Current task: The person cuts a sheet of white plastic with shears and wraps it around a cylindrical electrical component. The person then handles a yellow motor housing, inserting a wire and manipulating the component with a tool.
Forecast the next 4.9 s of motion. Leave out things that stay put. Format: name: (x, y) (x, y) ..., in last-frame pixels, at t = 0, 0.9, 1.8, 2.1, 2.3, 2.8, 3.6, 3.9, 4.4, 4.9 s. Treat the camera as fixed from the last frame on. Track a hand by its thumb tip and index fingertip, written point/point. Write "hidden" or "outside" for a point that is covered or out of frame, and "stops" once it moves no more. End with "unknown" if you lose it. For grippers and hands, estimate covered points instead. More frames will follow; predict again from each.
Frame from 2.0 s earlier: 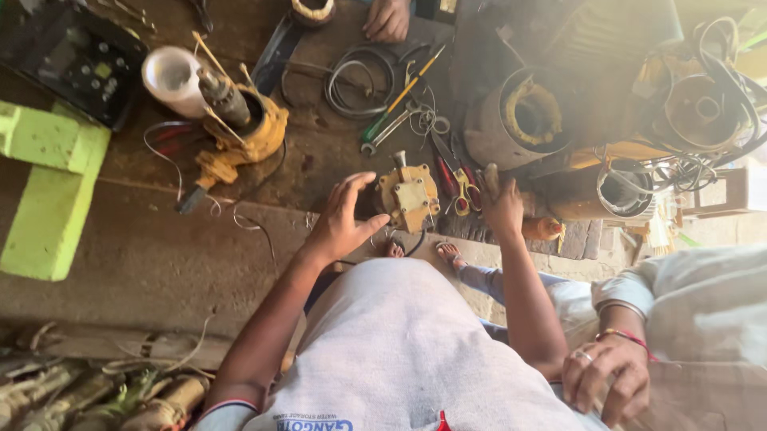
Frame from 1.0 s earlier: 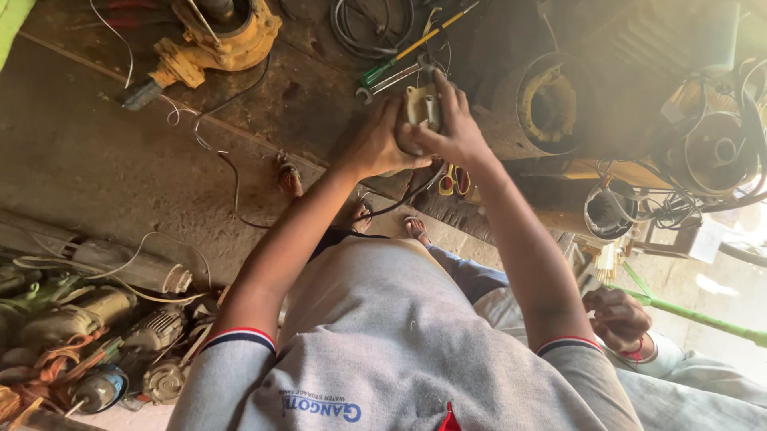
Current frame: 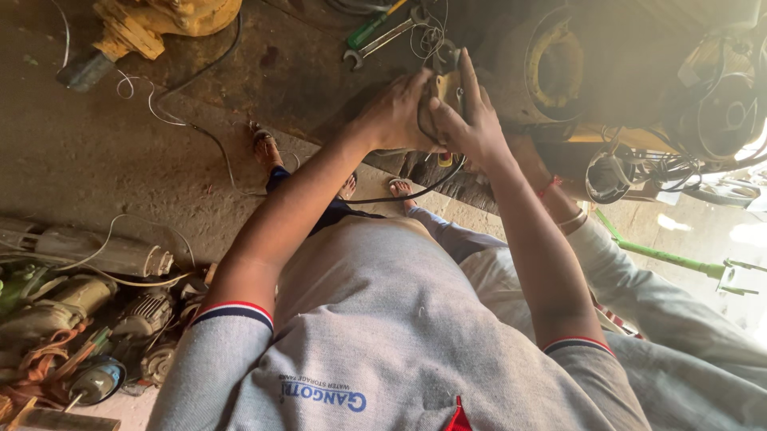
yellow motor housing with metal cylinder: (441, 108) (440, 146) (421, 143) (418, 144) (416, 147) (406, 132) (421, 118) (436, 148) (441, 148) (434, 119)
left hand: (442, 154)/(430, 69) (412, 187)/(444, 108) (436, 161)/(447, 129) (421, 177)/(448, 129) (415, 156)/(447, 121) (410, 163)/(427, 105) (431, 160)/(434, 108) (427, 160)/(427, 117) (440, 152)/(430, 112) (444, 118)/(443, 55)
right hand: (434, 104)/(469, 49) (420, 174)/(487, 104) (413, 191)/(472, 128) (415, 193)/(469, 129) (416, 190)/(464, 124) (411, 180)/(437, 103) (406, 179)/(458, 108) (493, 136)/(496, 120) (472, 130)/(488, 116) (489, 133)/(501, 129)

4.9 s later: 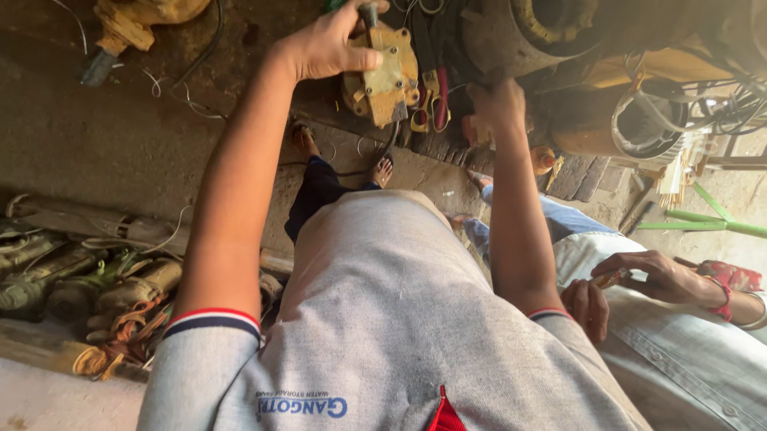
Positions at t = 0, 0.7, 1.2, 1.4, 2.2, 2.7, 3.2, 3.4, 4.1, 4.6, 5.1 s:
yellow motor housing with metal cylinder: (379, 72) (358, 70) (361, 69) (364, 70) (354, 47) (352, 54) (350, 56) (351, 54) (359, 72) (324, 76) (318, 68)
flat black knife blade: hidden hidden hidden hidden hidden (437, 62) (436, 68) (437, 67) (459, 71) (390, 97) (369, 114)
small orange-brown box: (479, 129) (496, 117) (474, 78) outside outside outside hidden hidden hidden hidden hidden
left hand: (382, 67)/(382, 0) (353, 61)/(358, 3) (360, 65)/(367, 11) (362, 65)/(368, 11) (386, 75)/outside (384, 81)/outside (384, 84)/outside (386, 85)/outside (381, 112)/outside (315, 126)/(291, 15) (312, 125)/(286, 6)
right hand: (470, 87)/(486, 81) (442, 142)/(467, 111) (452, 104)/(462, 46) outside (426, 45)/(438, 57) (419, 67)/(422, 65) (421, 71)/(423, 71) (421, 73)/(422, 69) (449, 66)/(443, 57) (376, 92)/(374, 76) (362, 107)/(360, 89)

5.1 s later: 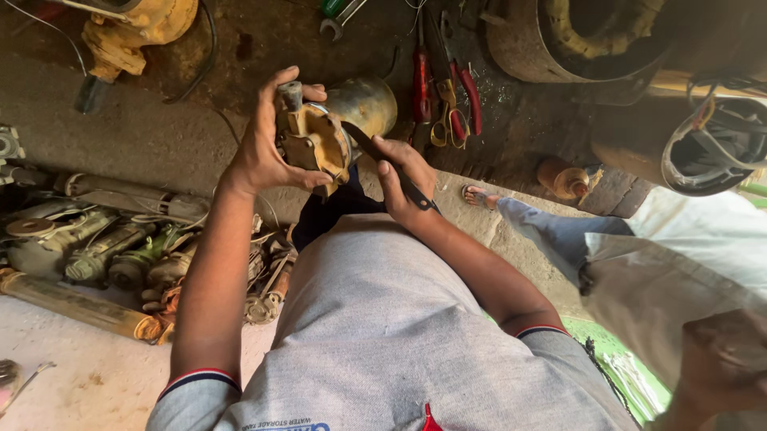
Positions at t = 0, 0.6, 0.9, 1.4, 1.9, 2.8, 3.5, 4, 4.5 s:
yellow motor housing with metal cylinder: (333, 129) (324, 130) (319, 128) (313, 117) (315, 118) (318, 114) (317, 110) (307, 96) (315, 95)
flat black knife blade: (389, 166) (380, 143) (372, 131) (365, 128) (364, 120) (374, 138) (369, 134) (373, 153) (374, 153)
left hand: (331, 185)/(294, 71) (328, 196)/(288, 87) (333, 199)/(291, 91) (328, 199)/(279, 98) (334, 200)/(286, 107) (335, 195)/(290, 96) (336, 194)/(282, 90) (319, 181)/(255, 68) (325, 173)/(257, 61)
right hand: (382, 160)/(379, 139) (367, 136)/(358, 120) (362, 123)/(350, 114) (354, 126)/(338, 115) (344, 116)/(328, 109) (365, 131)/(351, 121) (358, 128)/(343, 119) (370, 150)/(355, 136) (379, 154)/(366, 134)

